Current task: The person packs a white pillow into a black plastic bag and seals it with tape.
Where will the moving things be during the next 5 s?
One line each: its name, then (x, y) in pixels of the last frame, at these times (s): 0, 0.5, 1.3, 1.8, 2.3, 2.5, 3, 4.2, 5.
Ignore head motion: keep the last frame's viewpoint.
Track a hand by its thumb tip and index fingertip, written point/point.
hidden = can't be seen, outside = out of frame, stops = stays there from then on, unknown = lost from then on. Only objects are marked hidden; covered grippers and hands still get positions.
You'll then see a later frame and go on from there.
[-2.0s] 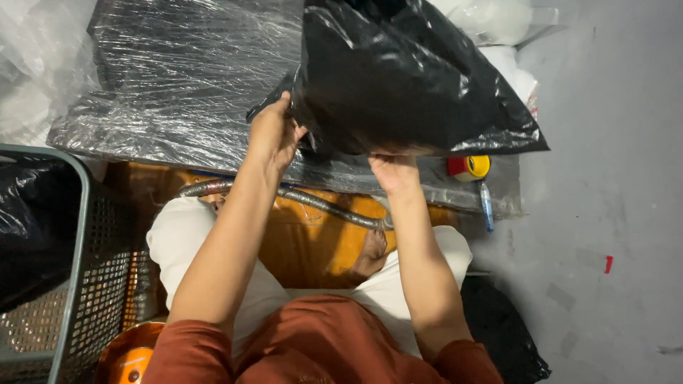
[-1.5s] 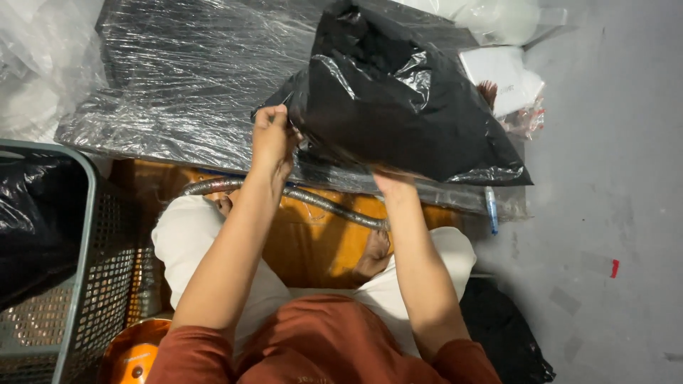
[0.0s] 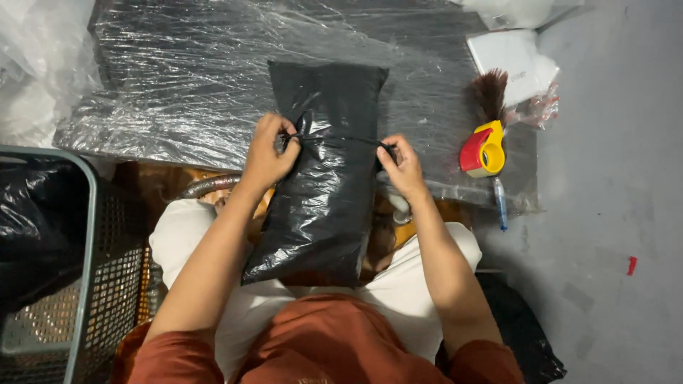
black plastic bag with pillow inside: (322, 176) (318, 173) (317, 170) (333, 168) (333, 164) (329, 166) (334, 167) (332, 160) (334, 166)
left hand: (296, 139)/(291, 133) (291, 112)/(289, 114) (285, 109)/(281, 110) (291, 117)/(289, 110) (337, 140)/(332, 127) (339, 134)/(330, 128) (331, 123)/(324, 126) (300, 111)/(297, 107) (326, 135)/(325, 131)
right hand: (379, 149)/(382, 143) (368, 128)/(371, 125) (367, 137)/(370, 134) (376, 139)/(380, 134) (365, 141)/(365, 131) (360, 139)/(358, 129) (384, 146)/(381, 143) (364, 143)/(370, 132) (367, 135)/(364, 135)

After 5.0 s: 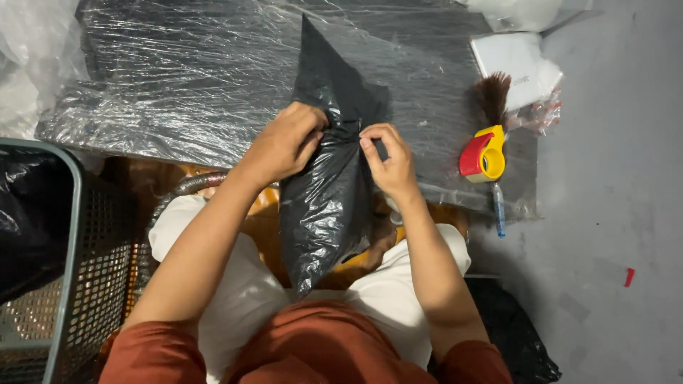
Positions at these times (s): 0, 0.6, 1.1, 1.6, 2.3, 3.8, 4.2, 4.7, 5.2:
black plastic bag with pillow inside: (329, 169) (325, 171) (325, 171) (324, 170) (322, 166) (329, 185) (326, 188) (339, 194) (329, 182)
left hand: (321, 136)/(320, 132) (324, 132)/(320, 124) (330, 129)/(324, 124) (327, 124)/(322, 119) (318, 122)/(310, 120) (306, 119)/(284, 141) (294, 114)/(281, 139) (305, 117)/(306, 141) (308, 107)/(297, 104)
right hand: (365, 137)/(361, 137) (350, 136)/(350, 132) (356, 128)/(352, 125) (358, 144)/(362, 139) (357, 141)/(362, 136) (383, 143)/(379, 159) (381, 146)/(376, 155) (398, 133)/(398, 148) (353, 115)/(374, 128)

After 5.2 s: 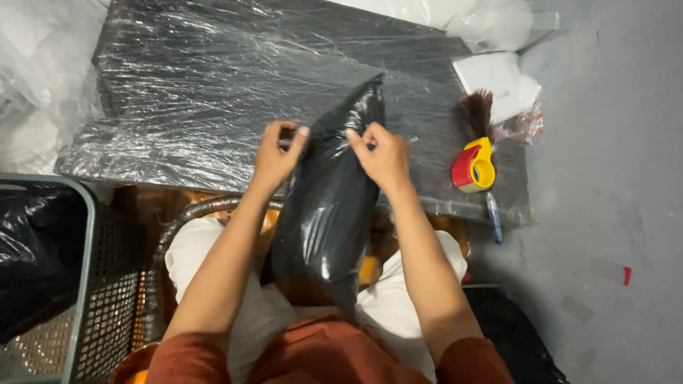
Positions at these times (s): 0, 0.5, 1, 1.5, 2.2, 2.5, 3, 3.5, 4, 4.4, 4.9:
black plastic bag with pillow inside: (329, 197) (313, 189) (315, 187) (309, 184) (307, 190) (307, 184) (307, 188) (305, 190) (309, 190) (312, 185) (311, 147)
left hand: (306, 129)/(296, 127) (317, 145)/(299, 114) (330, 133)/(325, 127) (313, 117)/(308, 118) (277, 122)/(276, 128) (276, 123)/(274, 127) (297, 129)/(294, 121) (325, 134)/(319, 122) (344, 133)/(338, 128) (316, 117)/(307, 107) (271, 101)/(257, 109)
right hand: (348, 135)/(368, 145) (338, 152)/(346, 136) (349, 122)/(350, 123) (359, 147)/(362, 151) (349, 150)/(359, 151) (363, 136)/(365, 143) (347, 129)/(354, 134) (338, 126)/(348, 138) (350, 122)/(347, 137) (359, 129)/(360, 127) (364, 192)/(390, 177)

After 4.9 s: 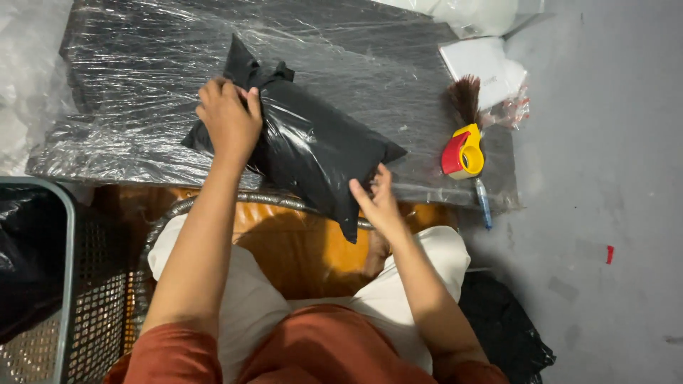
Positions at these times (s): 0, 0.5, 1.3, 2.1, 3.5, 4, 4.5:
black plastic bag with pillow inside: (299, 139) (298, 125) (298, 129) (296, 129) (296, 133) (293, 124) (294, 117)
brown feather duster with blue handle: (467, 118) (467, 118) (476, 121) (398, 135) (380, 126) (322, 163) (365, 136)
left hand: (255, 91)/(241, 100) (251, 103)/(220, 83) (260, 108)/(251, 95) (258, 111)/(248, 96) (256, 113)/(250, 100) (255, 88)/(251, 83) (255, 74)/(251, 73)
right hand: (354, 183)/(380, 167) (404, 120)/(421, 107) (484, 187)/(490, 191) (394, 201)/(397, 180) (375, 201)/(378, 183) (339, 254)/(343, 239) (369, 228)/(377, 214)

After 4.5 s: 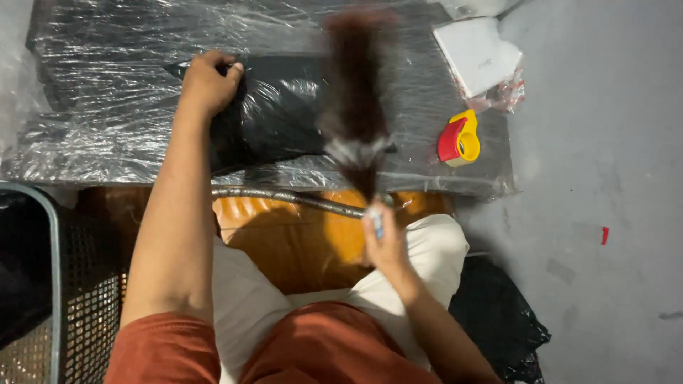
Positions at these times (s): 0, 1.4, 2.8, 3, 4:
black plastic bag with pillow inside: (283, 109) (282, 110) (283, 129) (283, 129) (284, 86)
brown feather duster with blue handle: (357, 126) (361, 135) (392, 68) (372, 73) (411, 95)
left hand: (240, 65)/(235, 63) (235, 68)/(232, 66) (249, 119)/(198, 94) (277, 173)/(197, 147) (253, 68)/(200, 66)
right hand: (366, 221)/(373, 206) (363, 226)/(367, 213) (380, 144)/(385, 154) (363, 154)/(375, 158) (382, 172)/(384, 177)

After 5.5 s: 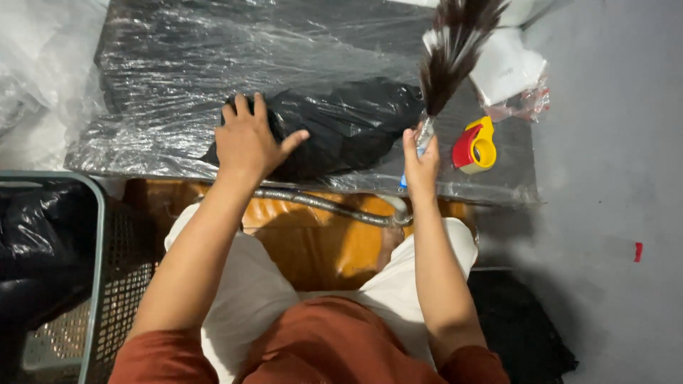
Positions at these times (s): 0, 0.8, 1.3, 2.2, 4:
black plastic bag with pillow inside: (318, 128) (303, 99) (305, 86) (290, 92) hidden
brown feather duster with blue handle: (448, 62) (369, 118) (283, 130) (404, 103) (434, 124)
left hand: (308, 136)/(255, 98) (291, 100)/(262, 58) (221, 113)/(203, 57) (271, 94)/(199, 97) unknown
right hand: (409, 131)/(420, 126) (341, 195)/(354, 179) (335, 200)/(335, 183) (395, 163)/(399, 158) (394, 169)/(400, 161)

